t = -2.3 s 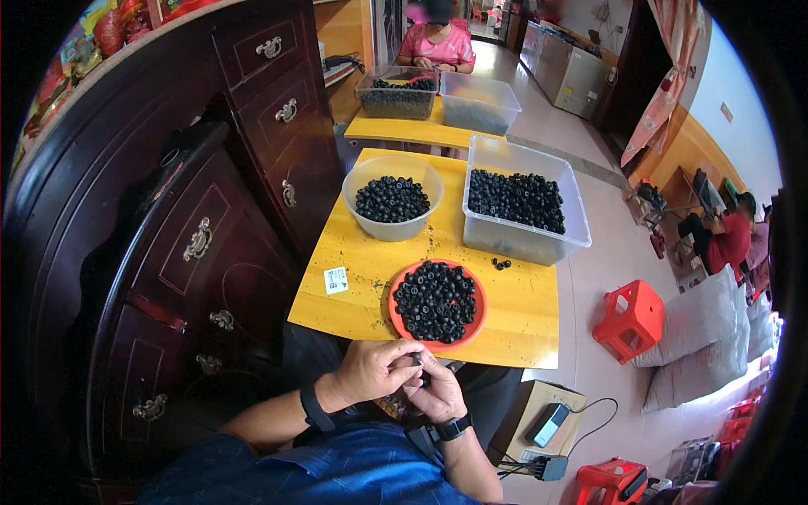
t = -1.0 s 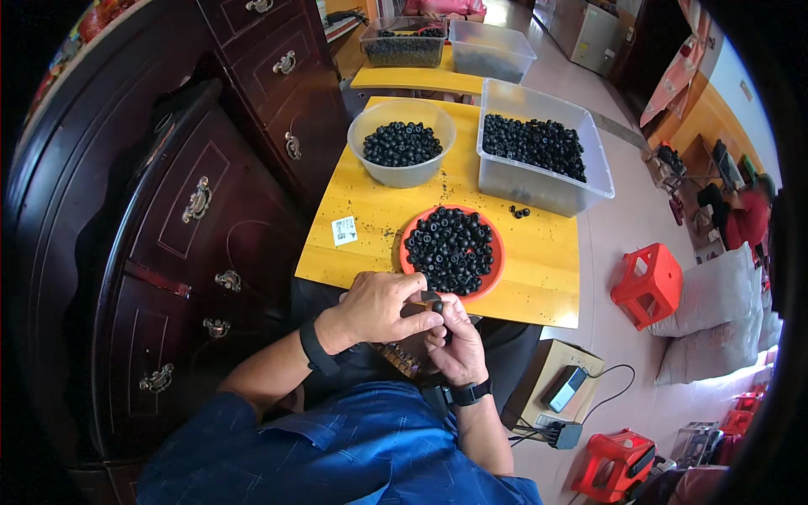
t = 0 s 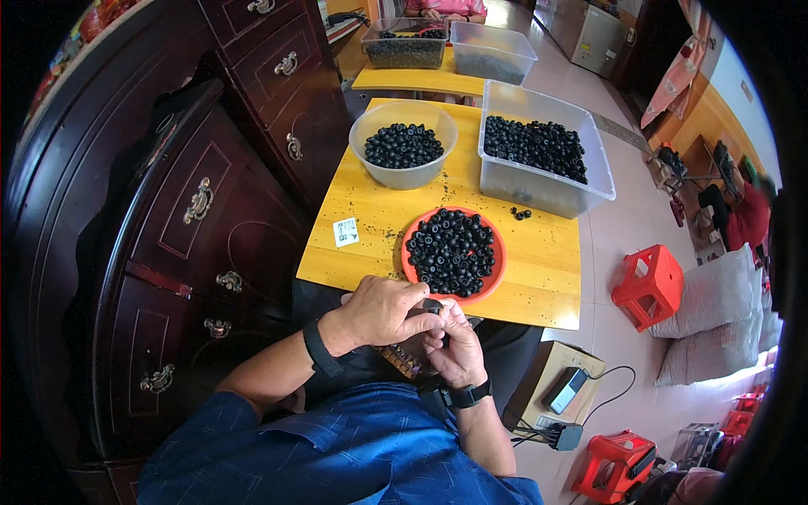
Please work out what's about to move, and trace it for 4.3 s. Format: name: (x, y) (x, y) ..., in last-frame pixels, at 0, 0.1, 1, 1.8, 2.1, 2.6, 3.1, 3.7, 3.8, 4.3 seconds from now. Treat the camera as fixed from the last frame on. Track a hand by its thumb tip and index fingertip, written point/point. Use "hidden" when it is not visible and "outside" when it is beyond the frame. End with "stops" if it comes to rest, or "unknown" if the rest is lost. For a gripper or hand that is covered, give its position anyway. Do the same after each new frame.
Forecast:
small metal blade: (429, 304) (429, 304) (431, 303) (404, 186) (417, 234) (437, 309) (442, 304) hidden hidden hidden
handful of black plastic rings: (444, 336) (445, 336) (445, 336) (434, 332) (443, 332) (447, 331) (449, 329) (456, 321) (457, 320) (468, 319)
left hand: (441, 322)/(415, 305) (442, 322)/(415, 308) (439, 322)/(419, 304) (410, 209)/(401, 188) (439, 305)/(439, 285) (441, 320)/(442, 302) (446, 320)/(446, 302) (453, 312)/(456, 293) (455, 311)/(459, 291) (463, 301)/(478, 281)
right hand: (444, 313)/(444, 307) (446, 311)/(444, 307) (446, 308)/(443, 306) (444, 303)/(423, 297) (452, 300)/(430, 290) (454, 302)/(435, 293) (451, 304)/(440, 299) (461, 295)/(449, 295) (463, 294)/(454, 295) (472, 290)/(464, 290)

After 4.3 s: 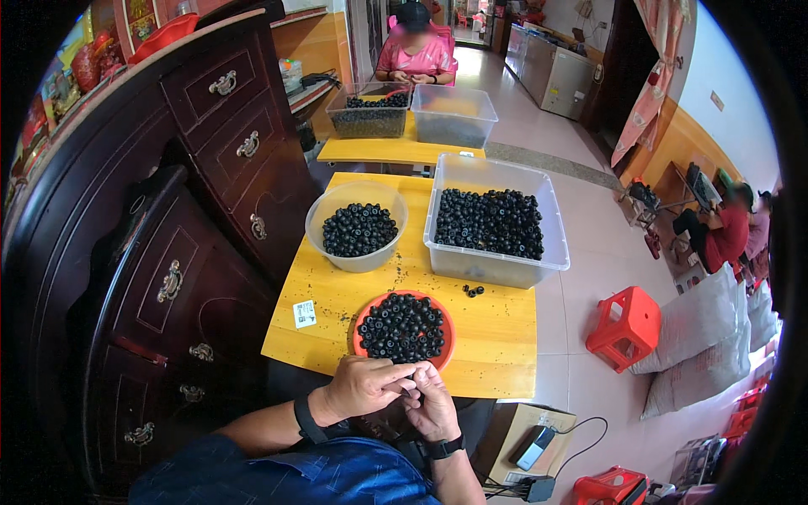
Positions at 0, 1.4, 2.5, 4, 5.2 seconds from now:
small metal blade: hidden (377, 370) (392, 379) (383, 361) (362, 257)
handful of black plastic rings: (418, 396) (390, 397) (400, 392) (407, 380) (404, 396)
left hand: (410, 383)/(422, 366) (386, 388)/(365, 376) (393, 388)/(396, 371) (390, 380)/(372, 368) (369, 281)/(364, 258)
right hand: (421, 370)/(414, 370) (397, 371)/(390, 371) (411, 359)/(387, 350) (417, 364)/(407, 360) (419, 360)/(396, 356)

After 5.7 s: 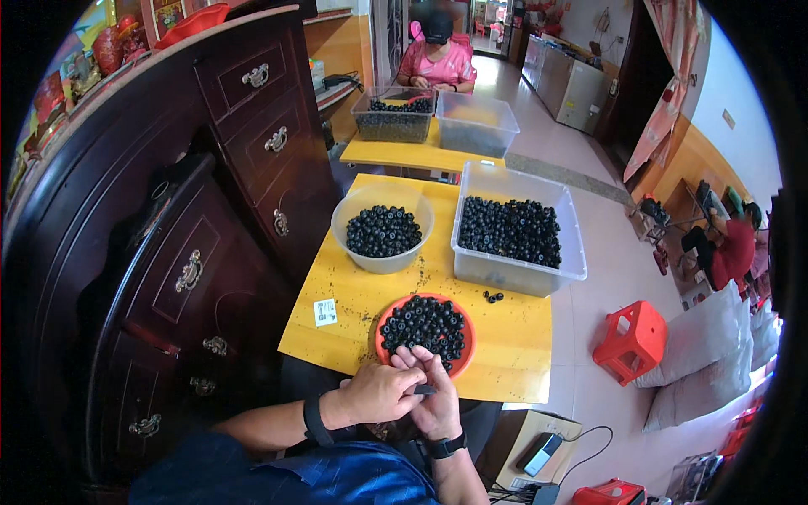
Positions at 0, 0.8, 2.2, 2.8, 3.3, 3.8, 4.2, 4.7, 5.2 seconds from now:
small metal blade: (423, 389) (408, 375) (413, 367) (404, 351) (370, 304) hidden hidden hidden hidden
left hand: (418, 396)/(418, 386) (404, 383)/(400, 373) (421, 381)/(399, 368) (401, 357)/(395, 344) (380, 316)/(367, 303) (391, 344)/(377, 345) (398, 361)/(390, 350) (397, 364)/(386, 352) (398, 363)/(382, 352)
right hand: (440, 357)/(414, 348) (413, 371)/(408, 365) (433, 371)/(423, 366) (417, 373)/(417, 365) (403, 362)/(422, 333) (405, 359)/(432, 333) (406, 356)/(436, 330) (406, 355)/(433, 332) (410, 348)/(426, 335)

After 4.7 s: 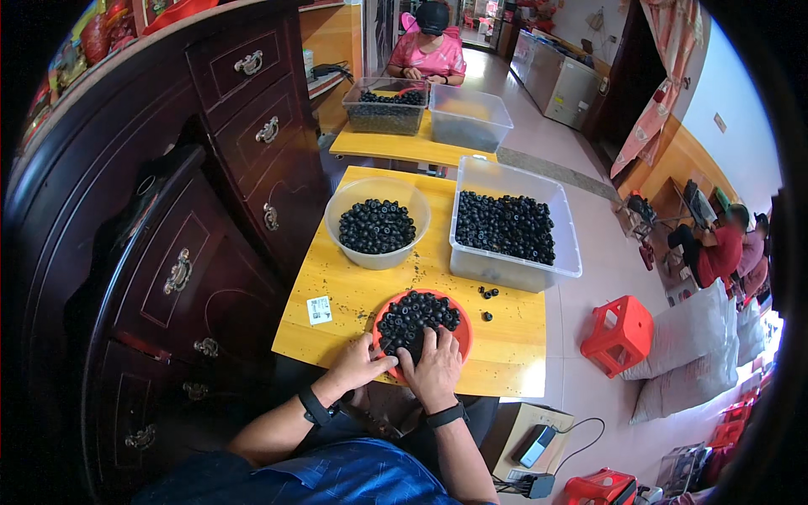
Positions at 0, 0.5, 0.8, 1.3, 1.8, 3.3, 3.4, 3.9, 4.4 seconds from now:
handful of black plastic rings: hidden hidden hidden hidden (431, 344) (463, 368) (460, 369) (448, 371) (442, 372)
left hand: (394, 360)/(382, 349) (394, 360)/(378, 349) (396, 361)/(377, 348) (394, 359)/(378, 347) (393, 361)/(377, 349) (390, 366)/(371, 354) (383, 362)/(365, 350) (402, 335)/(394, 330) (399, 327)/(400, 316)
right hand: (403, 352)/(429, 328) (407, 345)/(422, 331) (416, 341)/(425, 332) (420, 339)/(427, 330) (425, 336)/(427, 329) (479, 344)/(467, 341) (477, 346)/(465, 343) (466, 348)/(455, 346) (457, 351)/(446, 349)

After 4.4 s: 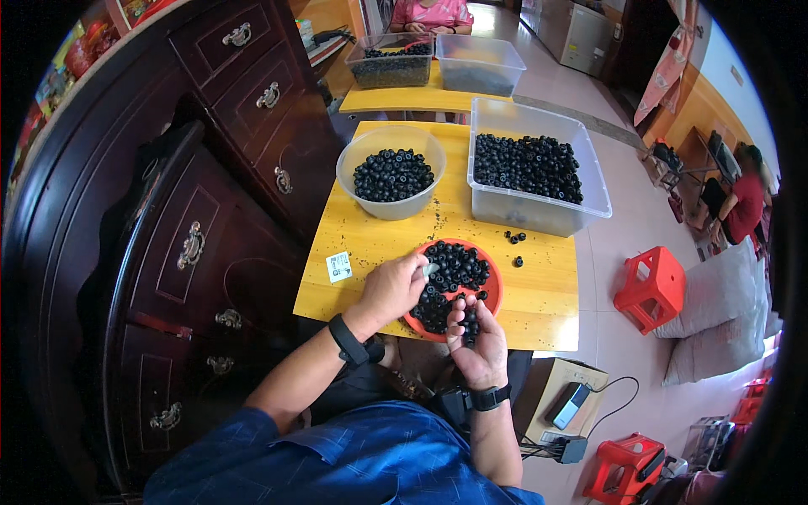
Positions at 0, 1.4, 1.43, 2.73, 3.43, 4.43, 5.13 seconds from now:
small metal blade: (429, 269) (445, 319) (445, 319) (416, 326) stops
handful of black plastic rings: (468, 324) (452, 341) (451, 341) (436, 348) (437, 351) stops
left hand: (422, 278)/(422, 267) (445, 329)/(446, 309) (445, 331)/(446, 311) (416, 333)/(412, 321) (430, 344)/(410, 326) (433, 340)/(423, 326) (430, 343)/(416, 327)
right hand: (484, 301)/(472, 299) (466, 307)/(449, 297) (462, 309)/(446, 297) (445, 323)/(433, 317) (447, 323)/(435, 322) (441, 326)/(435, 327) (439, 326)/(435, 325)

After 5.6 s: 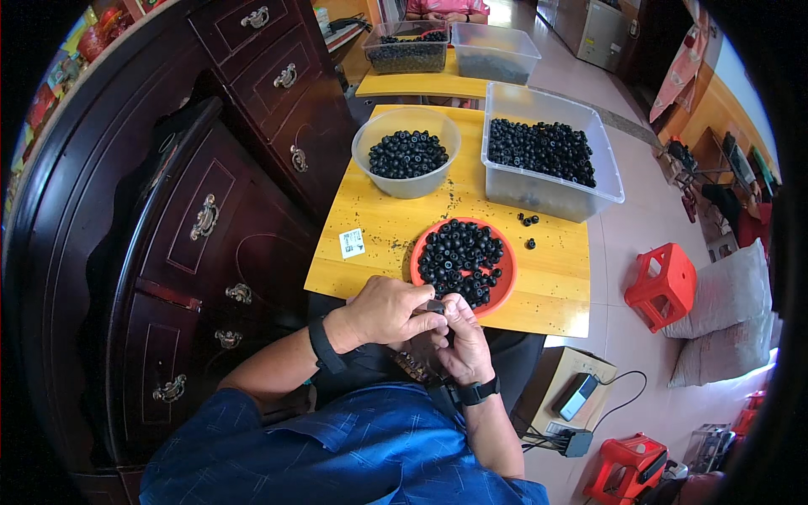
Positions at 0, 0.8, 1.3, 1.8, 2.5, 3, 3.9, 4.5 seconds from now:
small metal blade: (433, 306) (437, 301) (405, 167) (434, 313) (430, 302) (428, 298) (427, 298) (424, 304)
handful of black plastic rings: (448, 335) (450, 334) (447, 317) (439, 330) (439, 336) stops
left hand: (443, 323)/(422, 308) (444, 312)/(430, 305) (415, 192)/(407, 172) (432, 322)/(434, 303) (429, 318)/(424, 301) (430, 313)/(427, 301) (426, 313)/(422, 306) (433, 325)/(417, 302)
right hand: (451, 303)/(449, 303) (452, 303)/(449, 304) (463, 295)/(444, 291) (449, 298)/(424, 290) (441, 303)/(432, 303) (444, 300)/(433, 303) (440, 305)/(436, 308) (442, 302)/(430, 300)

